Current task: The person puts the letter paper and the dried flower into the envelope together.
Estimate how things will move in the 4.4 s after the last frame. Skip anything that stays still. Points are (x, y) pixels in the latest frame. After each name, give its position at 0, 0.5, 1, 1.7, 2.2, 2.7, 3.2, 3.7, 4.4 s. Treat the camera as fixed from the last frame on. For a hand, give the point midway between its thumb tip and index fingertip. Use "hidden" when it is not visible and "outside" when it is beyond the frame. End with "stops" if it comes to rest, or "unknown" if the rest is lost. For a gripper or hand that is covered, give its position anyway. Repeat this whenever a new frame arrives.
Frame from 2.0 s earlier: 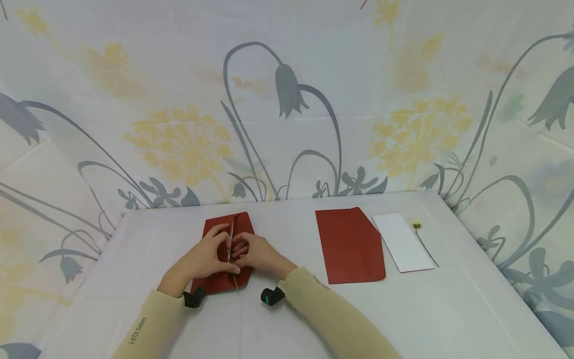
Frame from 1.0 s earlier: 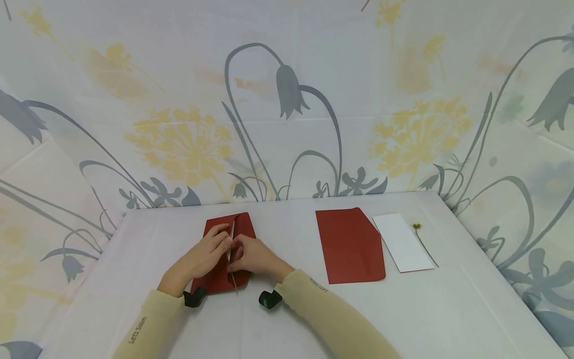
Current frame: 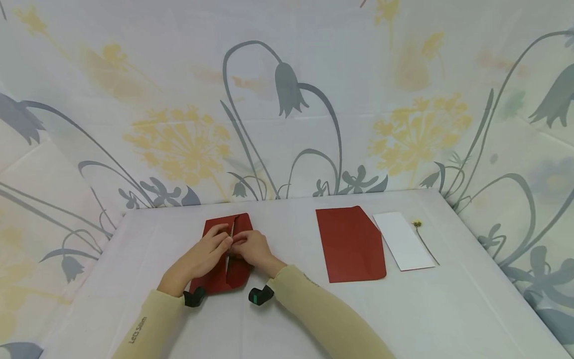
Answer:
left hand: (236, 240) (236, 242) (239, 243) (240, 262) stops
right hand: (233, 244) (235, 241) (237, 243) (245, 241) (250, 240) (256, 241) (273, 238) (311, 239) (358, 244)

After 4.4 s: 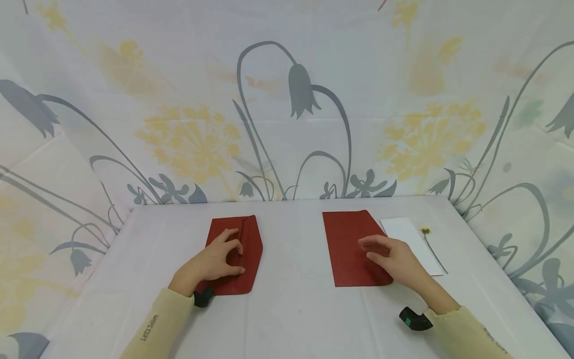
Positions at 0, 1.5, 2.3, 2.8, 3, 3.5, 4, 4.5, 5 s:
right hand: (366, 248) (376, 270) stops

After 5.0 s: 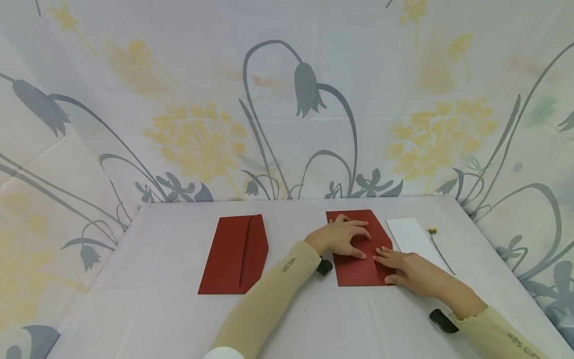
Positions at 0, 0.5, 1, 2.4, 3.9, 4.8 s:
right hand: (381, 269) (381, 271) (380, 270) (384, 263) (429, 247) (430, 248)

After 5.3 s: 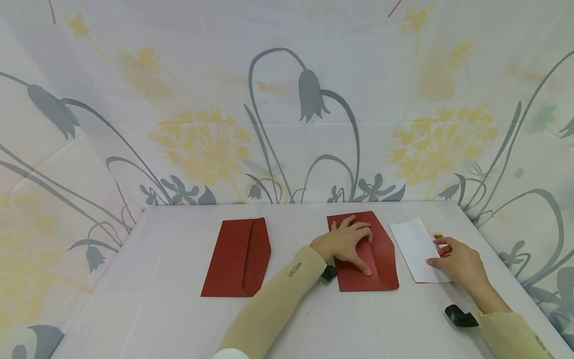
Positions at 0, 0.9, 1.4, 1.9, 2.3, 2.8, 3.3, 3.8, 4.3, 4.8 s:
white letter paper: (419, 251) (422, 251) (424, 249) (420, 235) (409, 241) (400, 247) (395, 250) (389, 251) (387, 252) (385, 253)
right hand: (432, 252) (437, 246) (439, 242) (439, 234) (427, 239) (417, 244) (411, 244) (405, 244) (400, 245) (392, 245)

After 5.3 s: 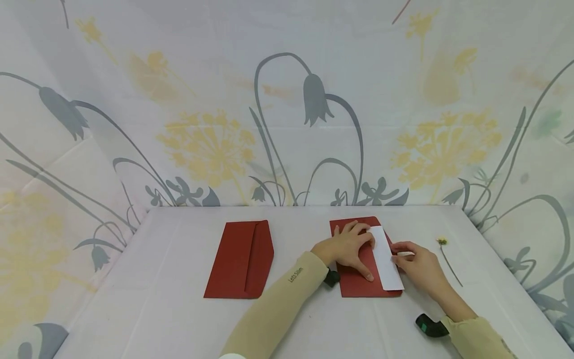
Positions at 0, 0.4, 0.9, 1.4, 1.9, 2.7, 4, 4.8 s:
white letter paper: (387, 258) (386, 259) (384, 259) (384, 260) (380, 261) (377, 265) stops
right hand: (392, 251) (392, 250) (387, 249) (385, 250) (380, 249) (376, 248) (377, 247) (385, 249)

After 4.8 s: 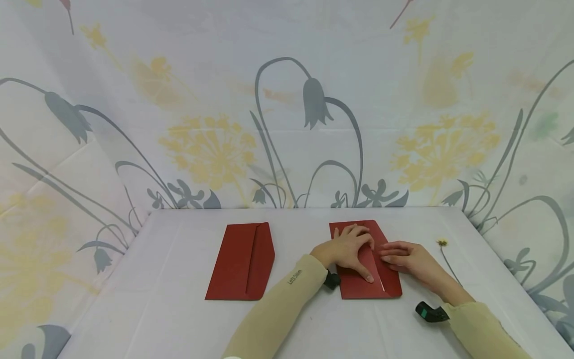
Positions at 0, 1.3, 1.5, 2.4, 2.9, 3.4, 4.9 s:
dried flower with thin stem: (448, 264) (448, 264) (448, 264) (451, 265) (444, 263) (443, 261) (421, 253)
right hand: (385, 250) (400, 257) (418, 251) (446, 258) (443, 260) (442, 257) (417, 247)

